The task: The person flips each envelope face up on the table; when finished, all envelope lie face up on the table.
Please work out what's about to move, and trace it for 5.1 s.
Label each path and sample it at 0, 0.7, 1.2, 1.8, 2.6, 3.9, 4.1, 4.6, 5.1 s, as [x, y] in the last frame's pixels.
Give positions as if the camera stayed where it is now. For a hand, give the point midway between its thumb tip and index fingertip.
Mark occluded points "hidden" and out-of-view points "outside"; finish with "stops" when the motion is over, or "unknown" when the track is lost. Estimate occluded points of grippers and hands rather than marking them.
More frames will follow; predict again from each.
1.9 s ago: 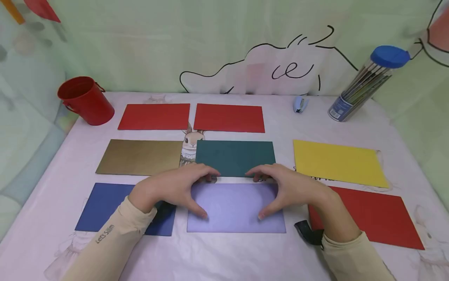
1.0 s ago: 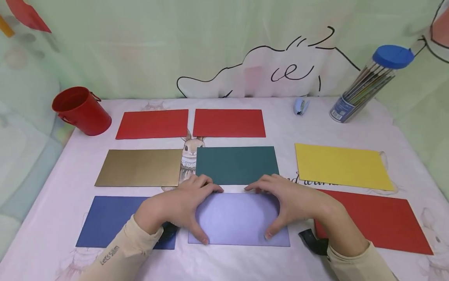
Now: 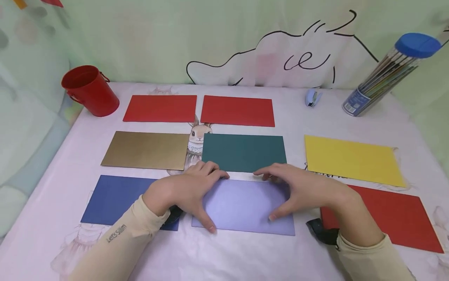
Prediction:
dark green envelope: [243, 152] [243, 152] [243, 152] [243, 152] [245, 153] [248, 145] [248, 141] stops
left hand: [233, 201] [235, 196] [237, 144] [231, 149] [231, 151] [232, 138] [231, 131] [228, 120] [226, 124]
right hand: [271, 195] [287, 175] [282, 147] [279, 153] [280, 156] [284, 137] [285, 132] [287, 125] [288, 126]

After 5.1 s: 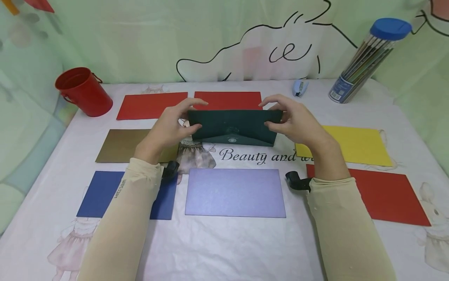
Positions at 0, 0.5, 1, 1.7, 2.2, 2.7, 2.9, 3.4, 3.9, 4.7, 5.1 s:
dark green envelope: [234, 127] [233, 134] [234, 137] stops
left hand: [214, 116] [215, 129] [217, 133] [215, 130] [215, 128] [217, 129] [218, 129] [212, 123] [197, 122] [133, 137] [134, 143]
right hand: [273, 115] [276, 123] [273, 132] [272, 132] [272, 130] [272, 130] [271, 131] [268, 125] [245, 128] [175, 143] [177, 148]

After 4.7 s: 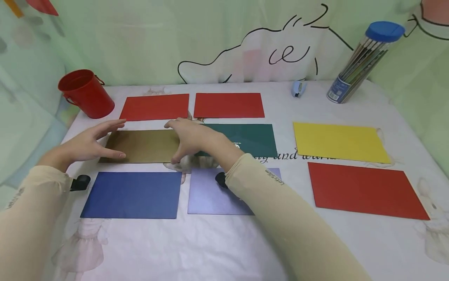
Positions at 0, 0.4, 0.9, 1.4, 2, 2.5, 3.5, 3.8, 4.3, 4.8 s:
gold envelope: [143, 146] [143, 146] [143, 146] [143, 145] [134, 130] [136, 129] [145, 142] stops
left hand: [136, 138] [137, 144] [134, 146] [133, 145] [112, 117] [111, 118] [135, 138] [134, 138] [127, 153] [121, 192]
right hand: [178, 143] [180, 148] [180, 146] [174, 146] [171, 116] [173, 111] [186, 136] [188, 138] [176, 149] [172, 189]

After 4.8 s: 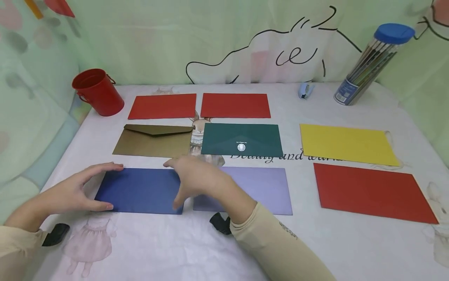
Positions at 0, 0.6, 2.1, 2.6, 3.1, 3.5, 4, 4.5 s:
dark blue envelope: [142, 190] [142, 190] [141, 168] [145, 177] [146, 180] [147, 180] [159, 176] [159, 176]
left hand: [129, 188] [132, 190] [113, 152] [130, 172] [133, 176] [135, 176] [173, 129] [218, 103]
right hand: [179, 186] [180, 194] [176, 152] [189, 171] [190, 174] [190, 174] [217, 141] [261, 107]

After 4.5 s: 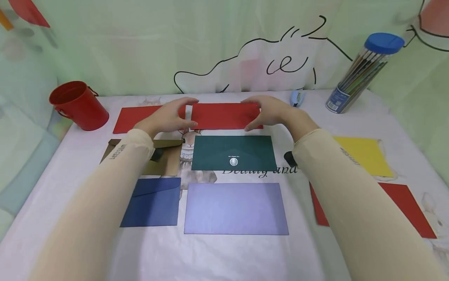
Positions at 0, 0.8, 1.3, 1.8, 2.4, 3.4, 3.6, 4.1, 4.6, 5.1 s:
red envelope: [226, 116] [226, 116] [226, 116] [227, 108] [228, 106] [230, 112] stops
left hand: [208, 113] [216, 118] [218, 115] [218, 96] [210, 96] [216, 110] [216, 107] [212, 140] [223, 203] [222, 210]
right hand: [253, 116] [259, 121] [258, 117] [261, 100] [269, 94] [263, 106] [265, 107] [268, 133] [265, 200] [267, 210]

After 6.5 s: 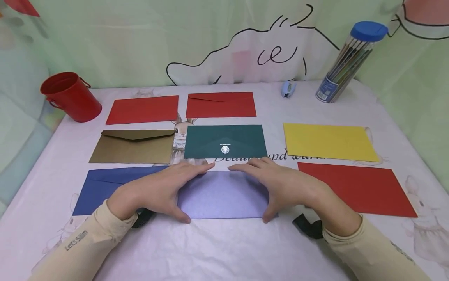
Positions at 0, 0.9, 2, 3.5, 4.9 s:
lavender envelope: [226, 195] [225, 189] [228, 178] [229, 186] [228, 187]
left hand: [213, 192] [211, 187] [206, 174] [208, 180] [209, 175]
right hand: [254, 194] [261, 186] [270, 166] [265, 178] [263, 176]

